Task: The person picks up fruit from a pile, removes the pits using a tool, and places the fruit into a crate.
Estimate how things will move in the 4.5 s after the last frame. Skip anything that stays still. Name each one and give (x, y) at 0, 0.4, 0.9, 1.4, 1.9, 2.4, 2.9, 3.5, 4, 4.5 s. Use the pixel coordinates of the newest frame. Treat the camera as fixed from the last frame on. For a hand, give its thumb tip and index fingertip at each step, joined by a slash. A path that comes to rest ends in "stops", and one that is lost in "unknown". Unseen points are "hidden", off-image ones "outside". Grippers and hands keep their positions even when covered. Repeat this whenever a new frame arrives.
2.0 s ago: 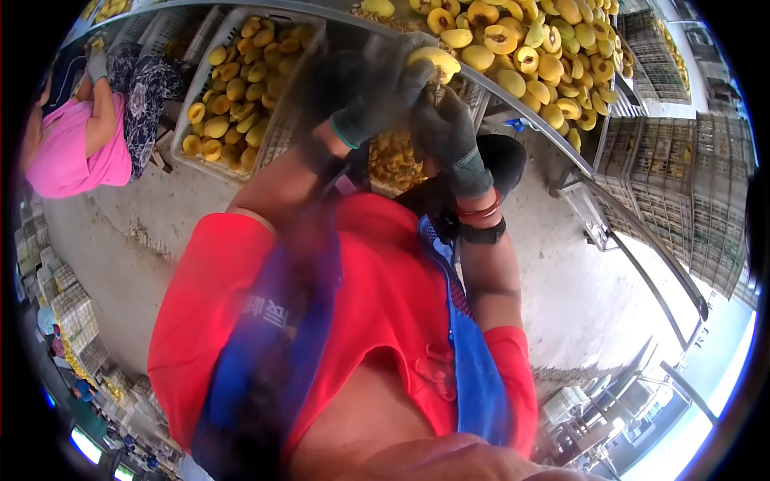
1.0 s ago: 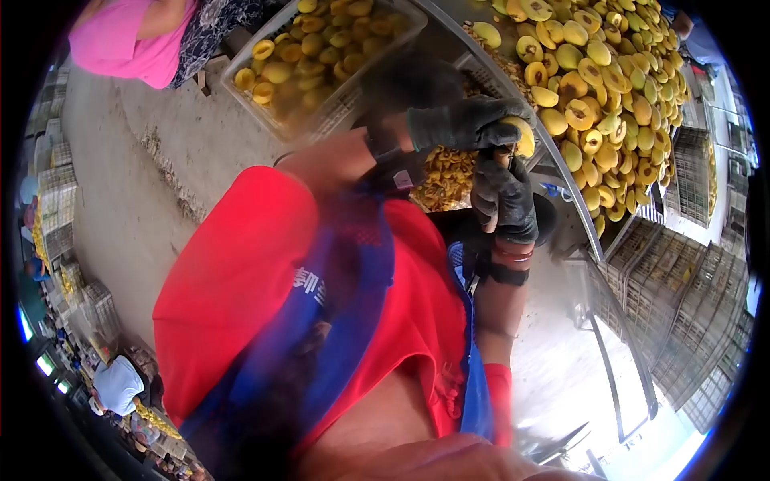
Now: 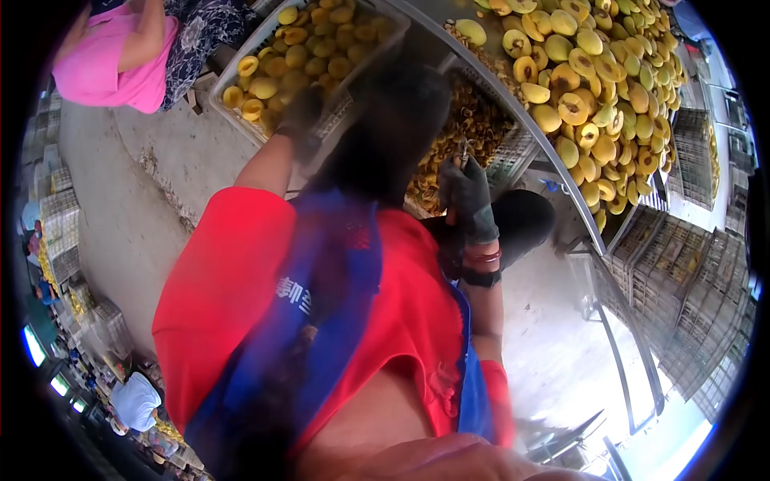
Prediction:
metal pitting tool: (463, 156) (471, 159) (482, 156) (504, 150) (513, 142) (507, 152) (497, 164) (486, 158) (475, 152) (492, 150)
yellow peach half: (470, 32) (470, 32) (487, 39) (509, 48) (527, 125) (520, 125) (511, 138) (354, 39) hidden hidden
left hand: (320, 98)/(322, 88) (335, 56)/(332, 46) (486, 34)/(477, 19) (491, 59)/(504, 38) (531, 124)/(540, 118) (515, 129)/(529, 123) (511, 135)/(521, 128) (347, 50)/(348, 36) (290, 101)/(272, 94) (508, 34)/(493, 18)
right hand: (448, 162)/(449, 169) (456, 166)/(457, 172) (469, 163)/(469, 164) (488, 157)/(485, 158) (494, 145)/(496, 142) (487, 148)/(490, 142) (485, 169)/(482, 171) (467, 169)/(467, 170) (455, 164)/(459, 169) (471, 162)/(478, 171)

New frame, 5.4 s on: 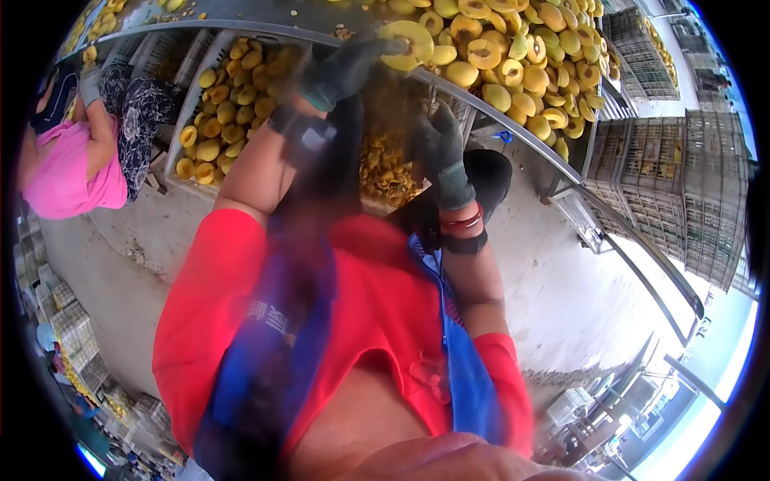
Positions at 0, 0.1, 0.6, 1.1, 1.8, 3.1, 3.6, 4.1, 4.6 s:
metal pitting tool: (431, 103) (428, 101) (425, 114) (427, 119) (424, 116) (413, 123) (407, 141) (389, 140) (371, 125)
yellow peach half: (407, 44) (409, 60) (407, 83) (411, 87) (415, 87) (411, 97) (407, 116) (399, 118) (324, 67)
left hand: (404, 70)/(415, 37) (407, 82)/(420, 50) (418, 95)/(418, 58) (412, 98)/(412, 66) (412, 106)/(417, 71) (411, 105)/(414, 80) (403, 123)/(416, 100) (395, 125)/(407, 101) (310, 71)/(314, 49)
right hand: (414, 112)/(413, 117) (411, 111)/(411, 115) (407, 126)/(406, 129) (406, 127)/(403, 131) (404, 126)/(398, 123) (393, 133)/(390, 134) (400, 154)/(396, 152) (380, 148)/(378, 155) (360, 142)/(360, 143)

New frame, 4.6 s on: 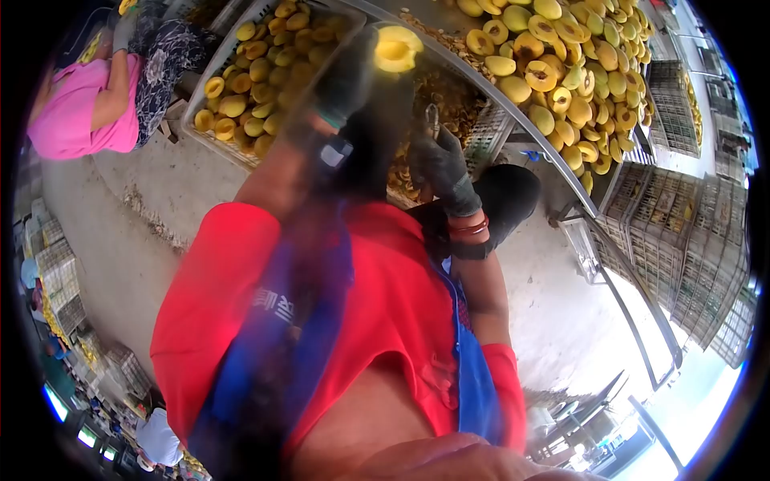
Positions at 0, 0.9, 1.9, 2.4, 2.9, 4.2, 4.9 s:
metal pitting tool: (432, 121) (450, 122) (496, 114) (489, 126) (480, 127) (451, 111) (456, 120)
yellow peach half: (479, 42) (479, 42) (492, 58) (489, 95) (480, 95) (390, 36) hidden
left hand: (382, 50)/(388, 28) (346, 37)/(344, 28) (505, 62)/(504, 54) (495, 99)/(500, 74) (480, 99)/(482, 77) (386, 41)/(384, 26) (350, 39)/(349, 31)
right hand: (418, 136)/(416, 136) (440, 129)/(437, 131) (476, 116)/(475, 119) (472, 128)/(466, 131) (462, 129)/(458, 130) (436, 125)/(435, 128) (444, 122)/(442, 130)

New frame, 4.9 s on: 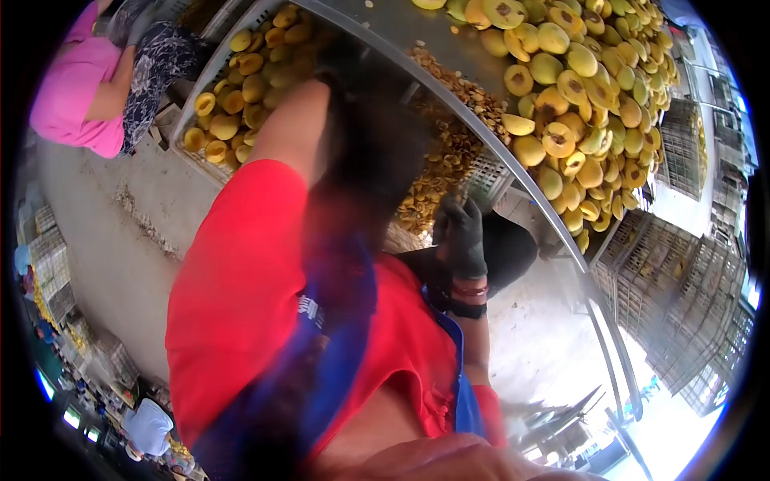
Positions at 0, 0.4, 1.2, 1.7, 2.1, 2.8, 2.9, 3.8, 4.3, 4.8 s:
metal pitting tool: (462, 195) (460, 200) (469, 200) (480, 219) (493, 225) (496, 231) (491, 229) (466, 256) (454, 213) (445, 202)
yellow peach half: (519, 79) (519, 79) (519, 79) (522, 90) (526, 101) (510, 212) (513, 226) (499, 248) (294, 65) hidden
left hand: (354, 60)/(354, 48) (365, 44)/(360, 35) (380, 63)/(378, 52) (523, 89)/(513, 67) (527, 108)/(526, 82) (497, 220)/(508, 197) (508, 237)/(519, 214) (502, 272)/(516, 235) (299, 74)/(292, 54) (309, 24)/(298, 20)
right hand: (449, 196)/(445, 204) (448, 204)/(445, 207) (460, 205)/(455, 208) (465, 227)/(465, 229) (477, 228)/(476, 231) (475, 233)/(479, 221) (470, 232)/(475, 220) (447, 272)/(443, 255) (435, 226)/(438, 234) (441, 209)/(441, 224)

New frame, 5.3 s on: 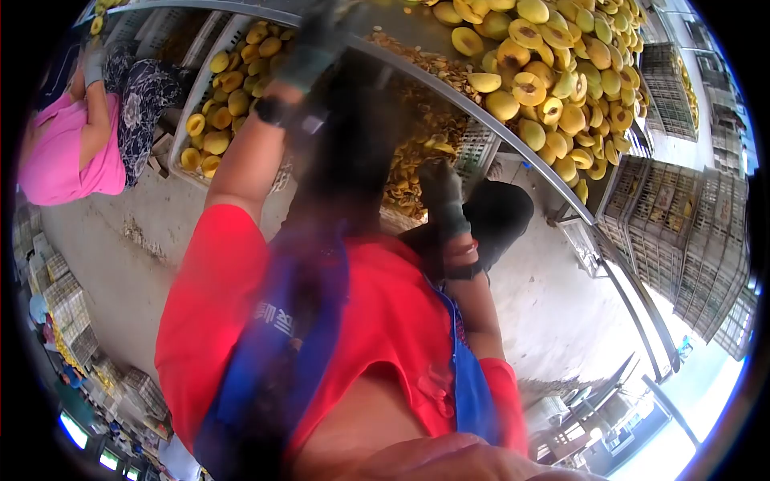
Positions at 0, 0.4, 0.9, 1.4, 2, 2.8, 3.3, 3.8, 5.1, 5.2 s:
metal pitting tool: (436, 155) (451, 151) (479, 143) (462, 168) (451, 171) (444, 162) (446, 178) (483, 154) (453, 174) (449, 163)
yellow peach half: (467, 41) (471, 58) (480, 98) (472, 142) (350, 65) hidden hidden hidden hidden hidden
yellow peach half: hidden hidden hidden hidden hidden hidden outside (480, 89) (463, 153) (462, 153)
left hand: (359, 16)/outside (478, 49)/(463, 29) (487, 100)/(488, 79) (479, 144)/(477, 119) (348, 65)/(336, 47) (356, 31)/(350, 13) outside (494, 97)/(487, 65) (460, 154)/(470, 131) (459, 153)/(469, 131)
right hand: (420, 170)/(429, 167) (426, 178)/(433, 182) (461, 151)/(467, 156) (444, 172)/(440, 176) (433, 182)/(435, 186) (428, 174)/(432, 173) (436, 186)/(447, 182) (464, 159)/(472, 164) (435, 180)/(431, 183) (433, 168)/(432, 168)

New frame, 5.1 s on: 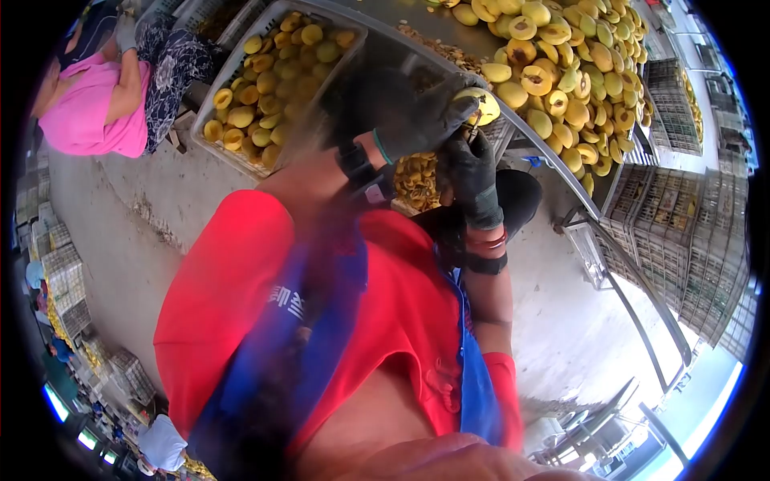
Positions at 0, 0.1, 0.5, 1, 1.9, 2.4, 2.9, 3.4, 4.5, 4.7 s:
metal pitting tool: (468, 130) (464, 129) (454, 131) (444, 146) hidden hidden hidden hidden (467, 96) (475, 119)
yellow peach half: (478, 106) (477, 107) (469, 118) (323, 37) hidden hidden hidden hidden hidden hidden
yellow peach half: hidden hidden hidden hidden hidden hidden hidden hidden (440, 44) (465, 82)
left hand: (475, 104)/(484, 90) (474, 105)/(482, 91) (463, 109)/(475, 98) (313, 34)/(312, 22) (317, 33)/(314, 28) (282, 25)/(270, 17) (294, 27)/(287, 23) outside (439, 40)/(446, 30) (474, 72)/(476, 65)
right hand: (452, 134)/(448, 137) (449, 132)/(448, 134) (447, 145)/(441, 150) (434, 147)/(434, 153) (421, 163)/(420, 162) (422, 182)/(425, 175) (418, 175)/(420, 167) (398, 158)/(407, 137) (448, 102)/(447, 107) (458, 120)/(455, 125)

